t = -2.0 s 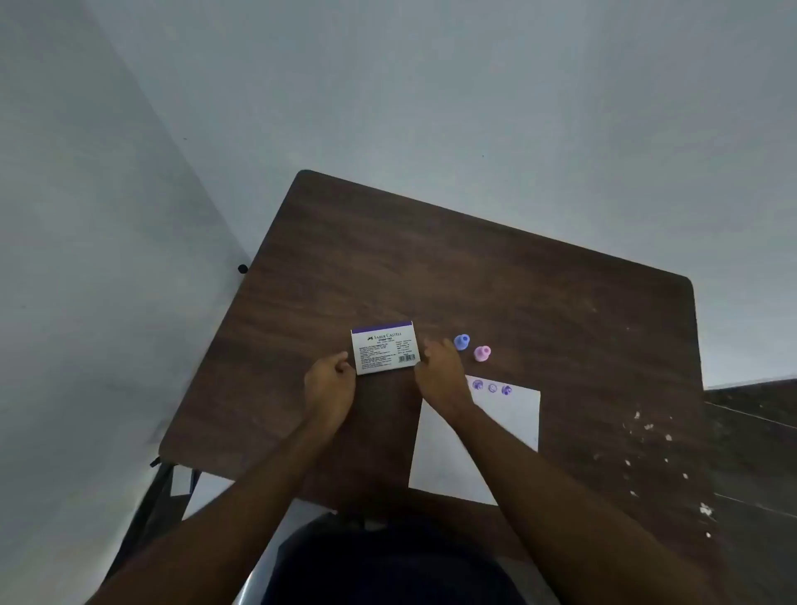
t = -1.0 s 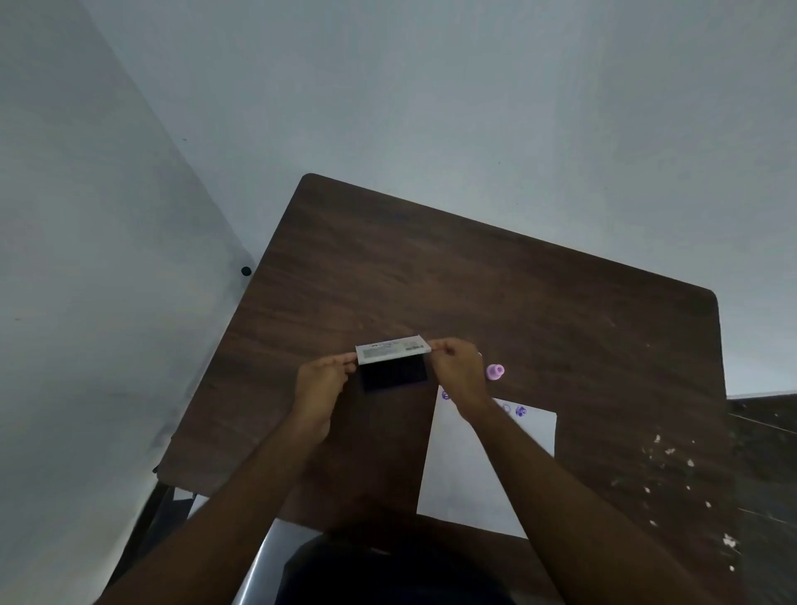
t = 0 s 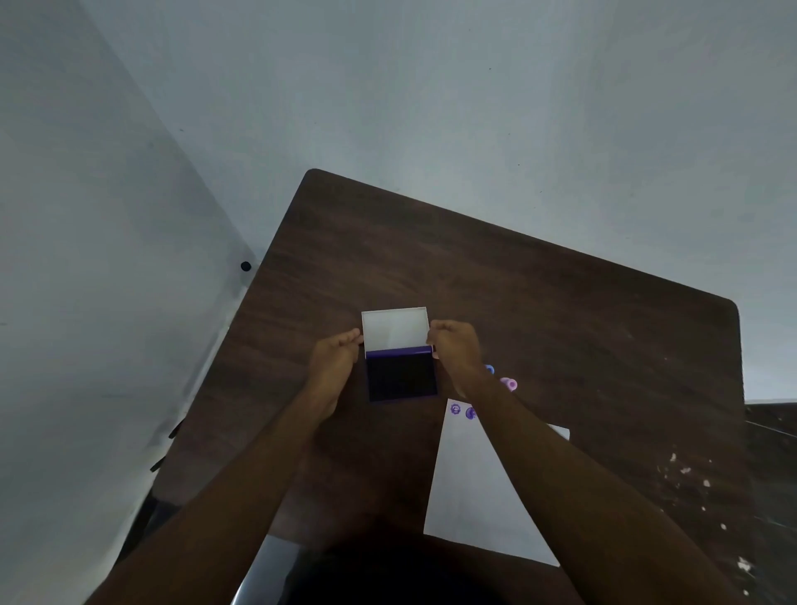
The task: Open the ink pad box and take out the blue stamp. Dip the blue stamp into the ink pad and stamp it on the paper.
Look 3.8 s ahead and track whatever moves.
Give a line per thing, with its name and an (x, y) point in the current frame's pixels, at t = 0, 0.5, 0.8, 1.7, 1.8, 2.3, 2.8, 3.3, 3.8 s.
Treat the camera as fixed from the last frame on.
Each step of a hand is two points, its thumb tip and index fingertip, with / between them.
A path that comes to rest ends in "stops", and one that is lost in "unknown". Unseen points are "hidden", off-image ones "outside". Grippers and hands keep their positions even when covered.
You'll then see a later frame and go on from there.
blue stamp: (489, 369) (489, 369) (489, 369) (501, 402) (501, 404) (501, 406) (497, 401) (499, 399) (507, 399)
blue stamp cap: hidden hidden hidden (500, 403) (500, 405) (500, 408) (473, 399) (376, 390) (356, 385)
left hand: (354, 354)/(357, 331) (366, 350)/(377, 331) (393, 367)/(409, 354) (486, 394)/(477, 392) (491, 397)/(482, 398) (490, 411)/(486, 396) (463, 403)/(464, 387) (377, 403)/(378, 379) (352, 396)/(347, 375)
right hand: (431, 336)/(425, 339) (444, 347)/(450, 347) (483, 367)/(487, 357) (503, 408)/(503, 394) (502, 412)/(502, 398) (497, 412)/(495, 400) (509, 408)/(493, 394) (510, 407)/(490, 389) (523, 413)/(491, 384)

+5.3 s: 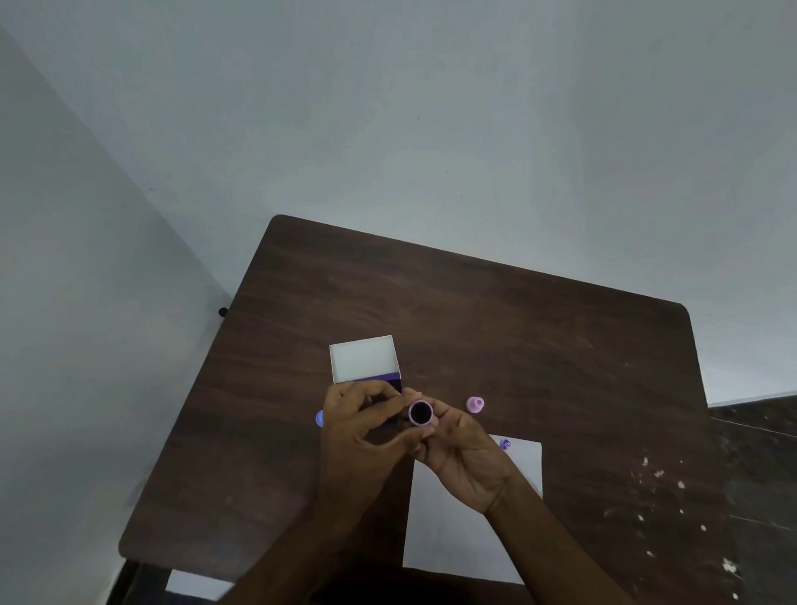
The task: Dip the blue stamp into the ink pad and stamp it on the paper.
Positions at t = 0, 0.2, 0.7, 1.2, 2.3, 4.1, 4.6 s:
blue stamp: (421, 413) (408, 420) (393, 410) (378, 407) (388, 404) (529, 450) (523, 449)
left hand: (422, 432)/(397, 402) (412, 437)/(391, 406) (366, 439)/(346, 395) (371, 434)/(348, 375) (385, 425)/(367, 376) (507, 466)/(493, 432) (507, 467)/(493, 430)
right hand: (424, 414)/(398, 397) (416, 424)/(394, 411) (389, 410)/(396, 411) (370, 411)/(381, 407) (381, 422)/(396, 409) (521, 450)/(526, 450) (514, 460)/(524, 460)

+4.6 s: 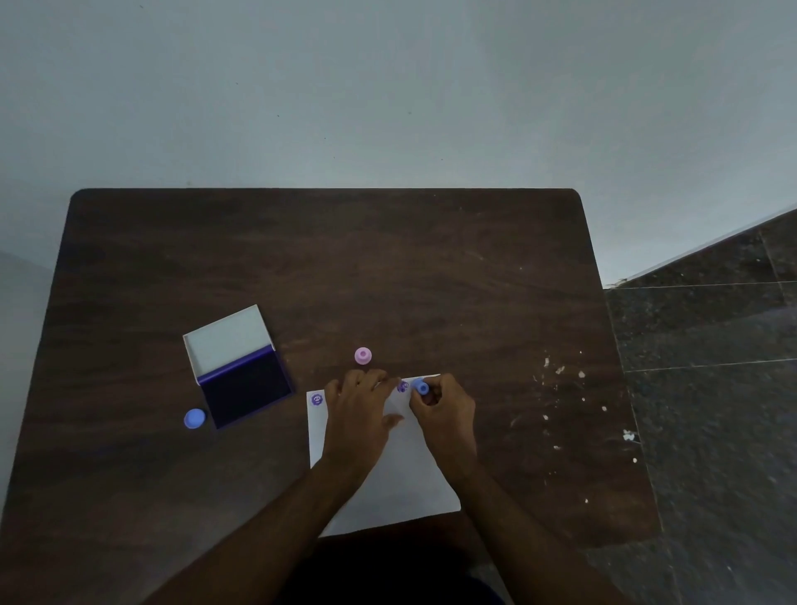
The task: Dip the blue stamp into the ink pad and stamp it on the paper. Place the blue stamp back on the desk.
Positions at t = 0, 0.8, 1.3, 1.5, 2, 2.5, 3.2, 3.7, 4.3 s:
blue stamp: (421, 387) (421, 385) (436, 400) (431, 393) (376, 386) (273, 387) (236, 398) (232, 398) (216, 402)
blue stamp cap: (194, 418) (194, 418) (194, 418) (194, 418) (194, 418) (194, 418) (183, 415) (173, 416) (189, 412)
left hand: (406, 410)/(389, 375) (407, 408)/(392, 373) (411, 409)/(397, 370) (406, 410)/(392, 376) (297, 431)/(286, 413) (176, 442)/(164, 423) (179, 421)/(173, 407) (175, 425)/(166, 404) (183, 429)/(178, 406)
right hand: (410, 401)/(426, 396) (408, 398)/(427, 386) (422, 404)/(440, 403) (416, 403)/(436, 399) (363, 395)/(378, 388) (268, 398)/(280, 381) (228, 408)/(239, 387) (226, 408)/(235, 387) (214, 413)/(222, 385)

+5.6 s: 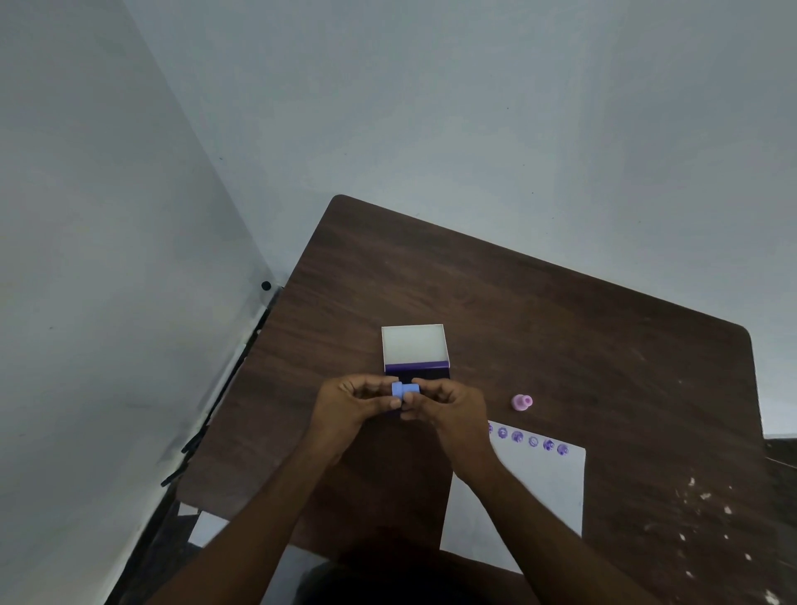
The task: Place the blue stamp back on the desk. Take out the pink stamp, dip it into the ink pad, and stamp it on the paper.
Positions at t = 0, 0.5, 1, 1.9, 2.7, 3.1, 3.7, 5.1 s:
blue stamp: (408, 390) (440, 386) (490, 373) stops
blue stamp cap: (396, 390) (430, 386) hidden hidden hidden hidden hidden hidden
pink stamp: (522, 402) (522, 402) (522, 402) (522, 402) (518, 393) (490, 390) (470, 399) (472, 378)
pink stamp cap: hidden hidden hidden hidden (508, 390) (480, 388) (459, 397) (368, 398)
left hand: (396, 402)/(396, 381) (411, 411)/(404, 378) (454, 397)/(450, 377) (459, 397)/(454, 377) (460, 391)/(460, 378) (485, 393)/(480, 373) (464, 402)/(458, 390) (375, 413)/(373, 387)
right hand: (408, 398)/(411, 387) (442, 391)/(450, 379) (485, 367)/(491, 375) (505, 389)/(518, 376) (511, 386)/(516, 386) (488, 392)/(491, 382) (466, 403)/(466, 390) (480, 387)/(460, 368)

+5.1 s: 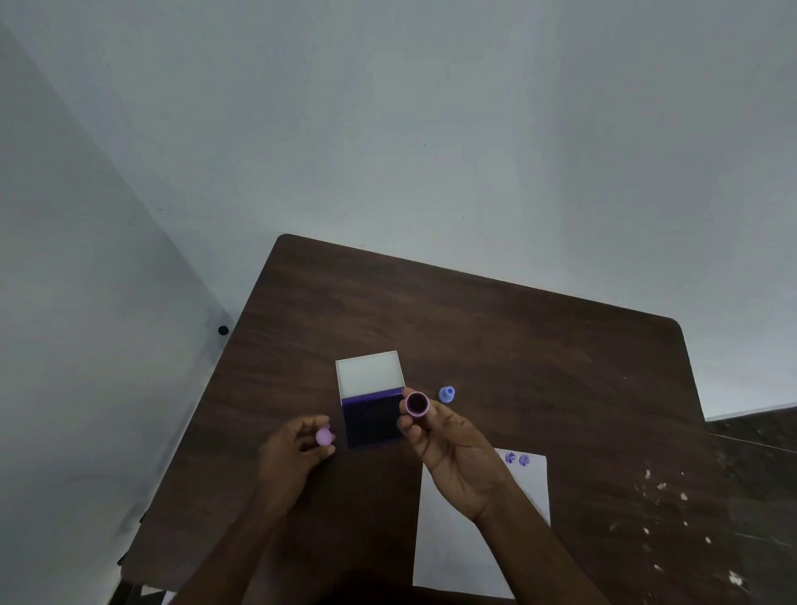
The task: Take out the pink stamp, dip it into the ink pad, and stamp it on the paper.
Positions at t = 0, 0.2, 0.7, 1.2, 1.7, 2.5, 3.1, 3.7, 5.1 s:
pink stamp: (417, 403) (418, 399) (421, 406) (378, 421) (360, 422) (358, 427) (367, 422) (479, 436) (552, 466)
left hand: (332, 451)/(328, 424) (329, 439)/(327, 415) (320, 435)/(318, 403) (362, 447)/(339, 385) (363, 446)/(347, 387) (362, 444)/(346, 387) (370, 457)/(347, 385) (446, 490)/(435, 457) (526, 474)/(505, 439)
right hand: (425, 411)/(406, 394) (424, 406)/(405, 388) (426, 417)/(416, 396) (372, 420)/(379, 413) (356, 423)/(364, 417) (357, 428)/(362, 423) (365, 424)/(374, 419) (472, 439)/(475, 446) (547, 456)/(536, 464)

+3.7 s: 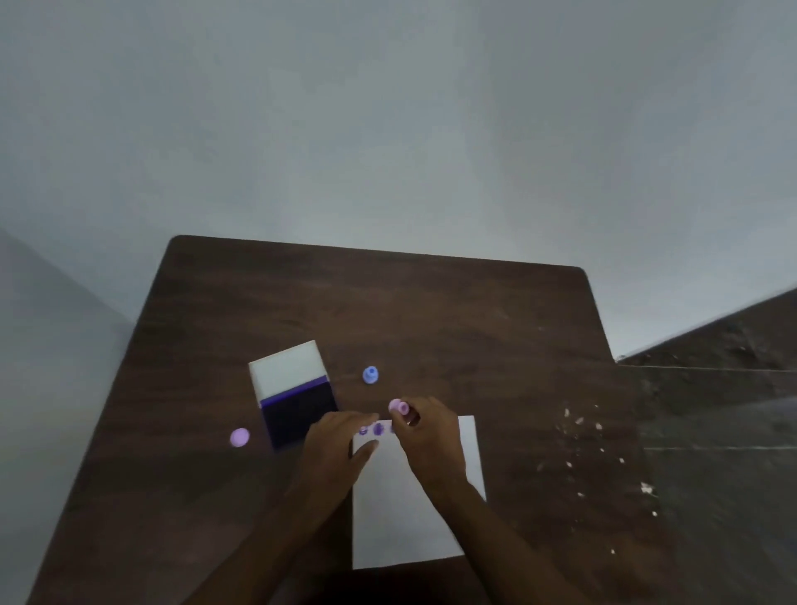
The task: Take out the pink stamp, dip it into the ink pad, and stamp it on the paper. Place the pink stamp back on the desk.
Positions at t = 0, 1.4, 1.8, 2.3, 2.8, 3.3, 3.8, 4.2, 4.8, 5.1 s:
pink stamp: (400, 408) (476, 423) (469, 422) (486, 431) (495, 440) (425, 417) (337, 413) (289, 421) (279, 423) (269, 423)
left hand: (374, 468)/(363, 438) (453, 435)/(431, 406) (450, 441)/(435, 409) (451, 435)/(442, 403) (450, 435)/(431, 407) (348, 454)/(331, 434) (244, 452)/(233, 436) (239, 448)/(219, 424) (230, 434)/(227, 432) (230, 446)/(220, 430)
right hand: (391, 412)/(398, 419) (468, 414)/(462, 424) (462, 431)/(467, 431) (480, 428)/(475, 442) (493, 435)/(487, 445) (426, 414)/(422, 424) (333, 417)/(339, 425) (286, 422)/(295, 419) (276, 422)/(287, 420) (265, 419)/(277, 416)

